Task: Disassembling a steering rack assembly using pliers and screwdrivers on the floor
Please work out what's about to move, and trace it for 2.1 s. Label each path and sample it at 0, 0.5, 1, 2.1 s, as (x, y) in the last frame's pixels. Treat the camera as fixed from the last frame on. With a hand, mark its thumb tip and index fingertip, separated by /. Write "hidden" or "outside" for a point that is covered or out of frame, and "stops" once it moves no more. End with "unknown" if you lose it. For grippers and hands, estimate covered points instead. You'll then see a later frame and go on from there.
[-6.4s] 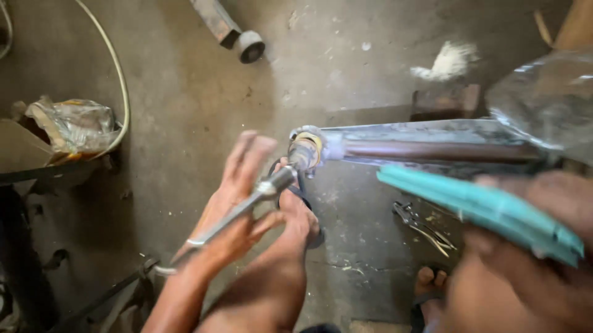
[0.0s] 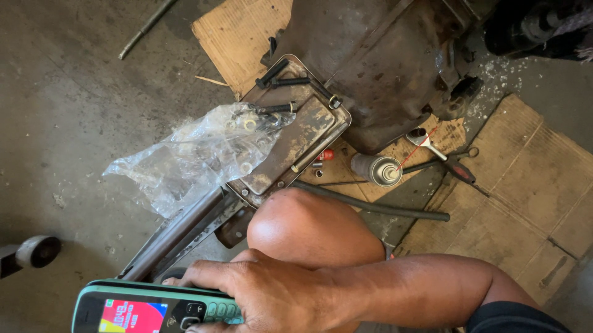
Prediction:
teal keypad mobile phone: (158, 311) (157, 313) (190, 293) (300, 146)
right hand: outside/(165, 287) outside/(164, 288) (192, 318)/(180, 299) (315, 161)/(310, 118)

